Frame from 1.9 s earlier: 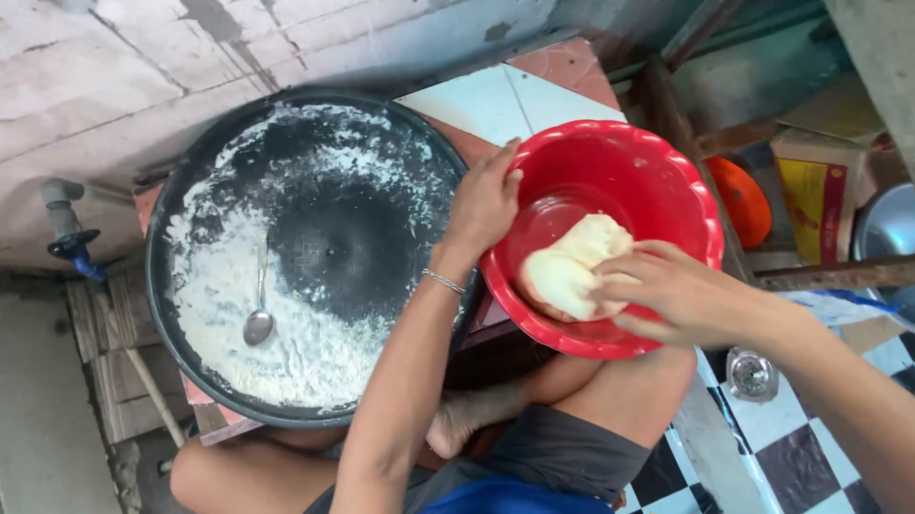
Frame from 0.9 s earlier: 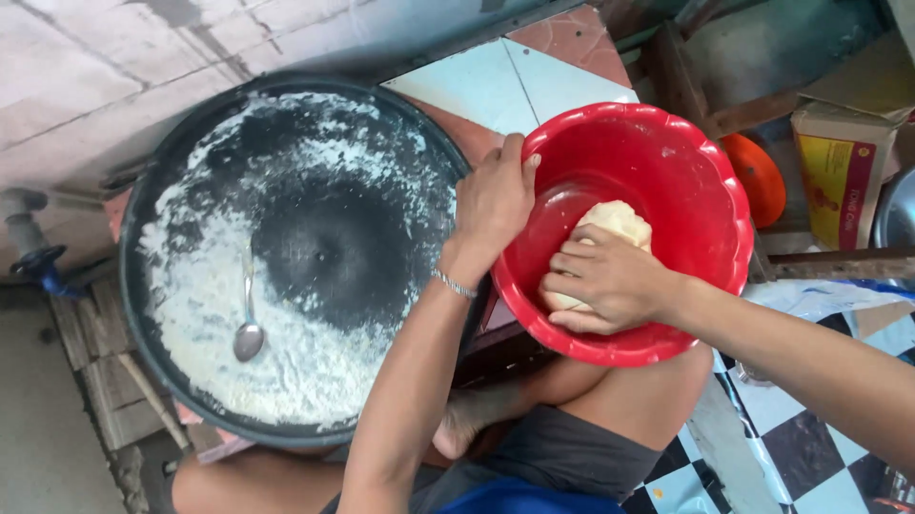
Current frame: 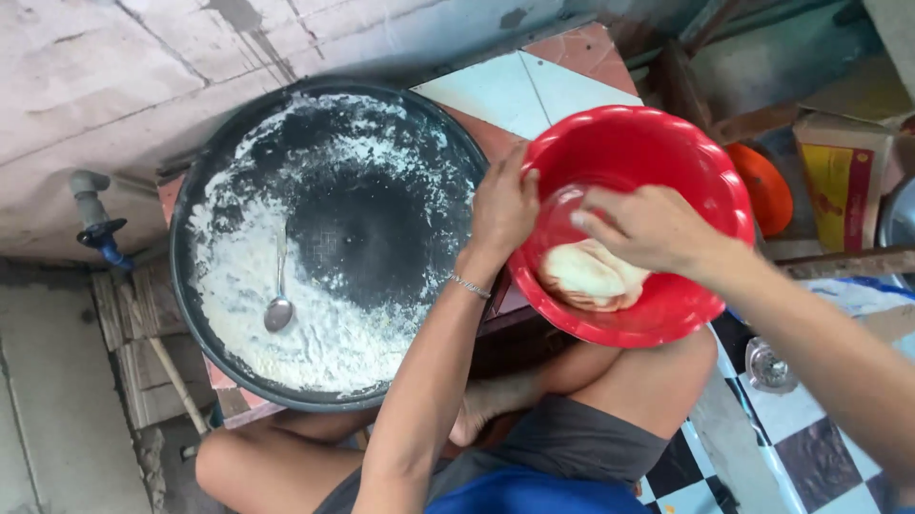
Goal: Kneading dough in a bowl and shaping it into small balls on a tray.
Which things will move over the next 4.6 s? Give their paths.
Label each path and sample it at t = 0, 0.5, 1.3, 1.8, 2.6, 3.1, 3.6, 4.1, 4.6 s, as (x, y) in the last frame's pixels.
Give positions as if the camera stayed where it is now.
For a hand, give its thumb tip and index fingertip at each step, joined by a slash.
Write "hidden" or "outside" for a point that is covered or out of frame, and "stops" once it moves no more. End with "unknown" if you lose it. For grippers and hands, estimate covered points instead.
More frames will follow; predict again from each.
red plastic bowl: (629, 226) (629, 224) (627, 215) (628, 225) (619, 203) (633, 224) (631, 220) (634, 218) (624, 216)
lump of pale dough: (593, 270) (627, 270) (600, 247) (615, 259) (600, 226) (609, 248) (608, 250) (606, 241) (587, 250)
left hand: (535, 173)/(527, 145) (548, 153)/(546, 125) (529, 175)/(518, 153) (533, 170)/(524, 142) (517, 207)/(491, 177) (537, 168)/(531, 139) (541, 155)/(536, 130) (541, 158)/(536, 131) (518, 185)/(515, 138)
right hand: (584, 222)/(593, 220) (589, 250)/(595, 262) (554, 212)/(552, 219) (577, 288)/(565, 280) (518, 214)/(536, 208) (537, 255)/(539, 232) (551, 275)/(570, 268) (544, 270)/(550, 249) (540, 201)/(558, 210)

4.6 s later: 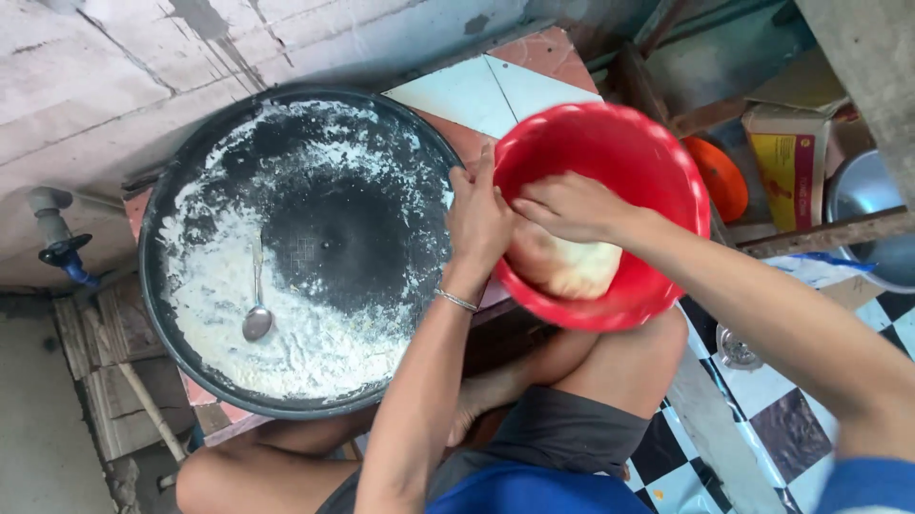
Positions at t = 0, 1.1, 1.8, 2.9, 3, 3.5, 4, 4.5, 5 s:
red plastic bowl: (600, 217) (601, 226) (590, 218) (590, 216) (584, 223) (588, 213) (605, 219) (588, 221) (601, 242)
lump of pale dough: (566, 251) (575, 252) (570, 253) (567, 253) (566, 269) (565, 249) (578, 244) (566, 256) (572, 276)
left hand: (496, 189)/(492, 142) (516, 168)/(497, 134) (496, 176)/(490, 145) (492, 188)/(487, 168) (490, 187)/(483, 162) (494, 178)/(487, 150) (507, 182)/(496, 153) (497, 190)/(490, 166) (522, 180)/(518, 154)
right hand: (519, 205)/(536, 213) (497, 239)/(524, 232) (516, 262)/(520, 244) (508, 223)/(524, 225) (550, 241)/(571, 254) (522, 269)/(537, 262) (496, 240)/(525, 236) (505, 247)/(543, 253) (543, 261)/(525, 270)

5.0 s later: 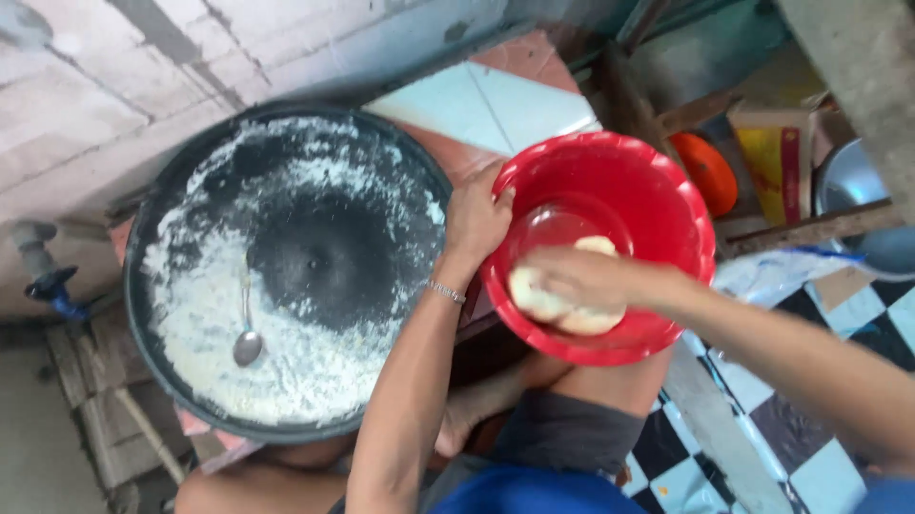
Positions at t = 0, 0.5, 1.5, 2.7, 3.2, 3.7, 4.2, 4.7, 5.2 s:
red plastic bowl: (598, 248) (591, 231) (595, 244) (580, 213) (597, 222) (600, 223) (604, 223) (593, 220) (599, 217)
lump of pale dough: (569, 287) (590, 262) (575, 278) (559, 249) (563, 264) (583, 270) (589, 277) (587, 274) (586, 259)
left hand: (515, 189)/(510, 163) (503, 173)/(498, 146) (504, 192)/(473, 149) (479, 199)/(470, 175) (495, 185)/(490, 152) (504, 183)/(497, 152) (502, 186)/(493, 154) (493, 179)/(489, 145) (498, 176)/(491, 144)
right hand: (539, 273)/(522, 282) (547, 314)/(543, 291) (534, 238)/(570, 244) (499, 224)/(505, 202) (499, 224)/(510, 226) (509, 268)/(521, 252) (532, 285)/(538, 280) (537, 298)/(544, 290) (508, 263)/(517, 246)

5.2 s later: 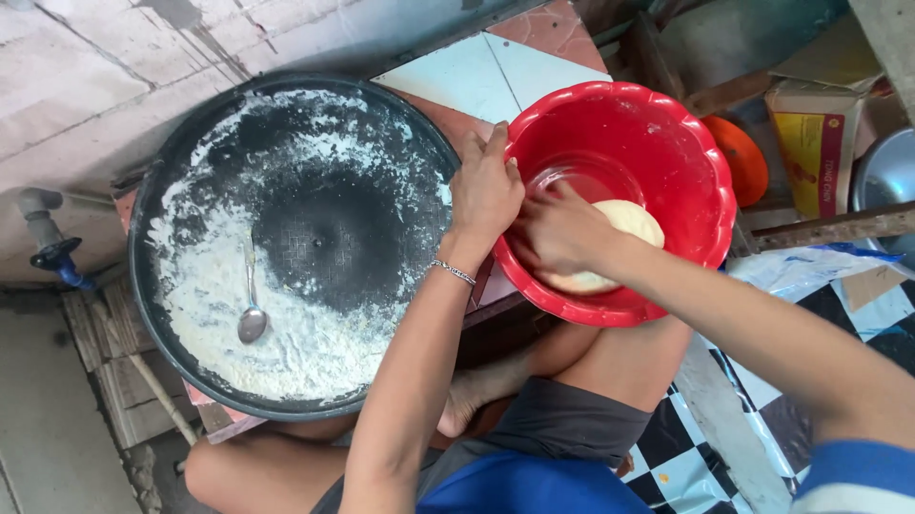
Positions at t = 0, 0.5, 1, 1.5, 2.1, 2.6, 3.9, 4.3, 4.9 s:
red plastic bowl: (615, 204) (613, 206) (621, 206) (590, 192) (581, 220) (593, 219) (602, 212) (592, 204) (600, 203)
lump of pale dough: (599, 247) (604, 266) (621, 262) (589, 254) (589, 254) (589, 254) (579, 249) (577, 257) (581, 257)
left hand: (510, 159)/(504, 125) (511, 160)/(505, 127) (504, 173)/(501, 132) (480, 189)/(464, 159) (509, 171)/(470, 158) (503, 161)/(496, 153) (506, 163)/(492, 160) (490, 174)/(481, 172) (495, 177)/(485, 175)
right hand: (518, 249)/(527, 232) (546, 246)/(578, 273) (594, 299)/(587, 303) (533, 131)/(517, 140) (553, 159)/(559, 157) (588, 171)/(604, 185) (527, 230)/(550, 218) (524, 213)/(556, 219) (524, 270)/(540, 218)

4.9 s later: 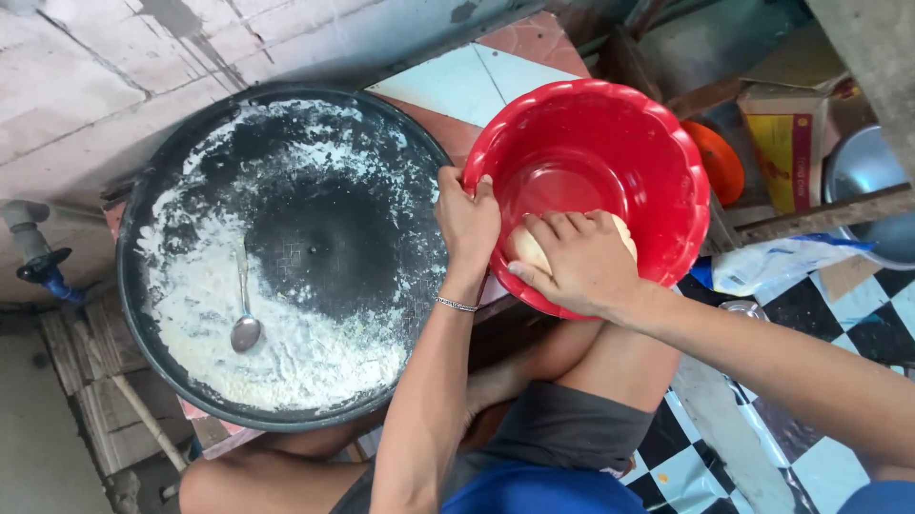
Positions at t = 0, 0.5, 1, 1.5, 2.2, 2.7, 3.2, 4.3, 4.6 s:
lump of pale dough: (570, 248) (555, 229) (565, 238) (715, 139) (563, 221) (559, 214) (570, 247) (581, 197) (545, 210)
right hand: (515, 267)/(529, 216) (497, 215)/(512, 202) (524, 262)/(516, 205) (756, 137)/(814, 87) (598, 116)/(590, 109) (497, 191)/(515, 170) (516, 224)/(516, 216) (606, 211)/(618, 159) (555, 105)/(537, 102)

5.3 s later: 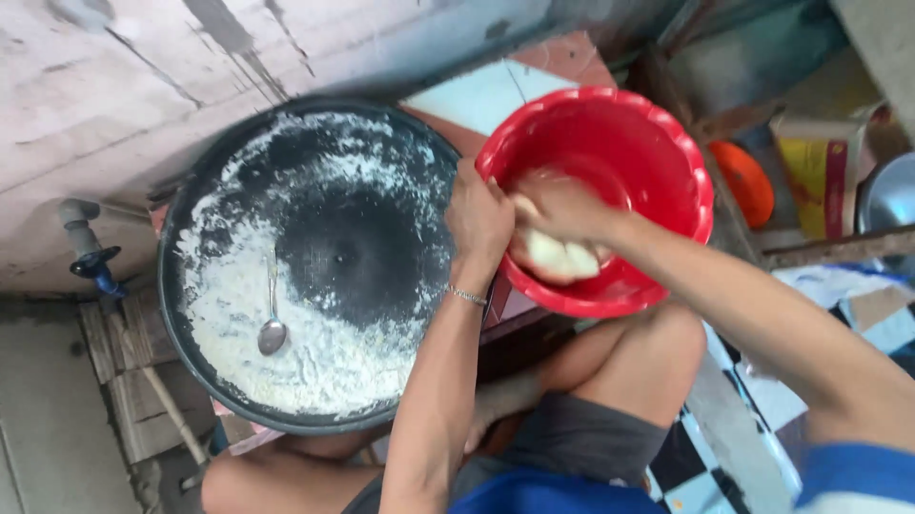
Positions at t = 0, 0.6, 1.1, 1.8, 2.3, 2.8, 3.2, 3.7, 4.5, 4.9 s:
red plastic bowl: (595, 203) (606, 213) (604, 209) (606, 214) (607, 219) (620, 232) (617, 228) (614, 233) (611, 216) (617, 211)
lump of pale dough: (558, 240) (585, 255) (715, 158) (557, 249) (558, 249) (573, 266) (602, 285) (610, 280) (560, 240) (555, 242)
left hand: (490, 185)/(482, 170) (500, 195)/(494, 169) (500, 190)/(495, 165) (505, 192)/(497, 164) (510, 188)/(507, 156) (526, 187)/(529, 157) (523, 185)/(524, 157) (520, 189)/(521, 162) (512, 183)/(506, 153) (513, 181)/(510, 153)
right hand: (511, 209)/(518, 200) (588, 225)/(596, 192) (803, 112)/(898, 79) (531, 205)/(524, 189) (519, 195)/(536, 180) (529, 197)/(542, 220) (587, 267)/(587, 234) (600, 285)/(586, 246) (576, 241)/(568, 211) (528, 192)/(543, 191)

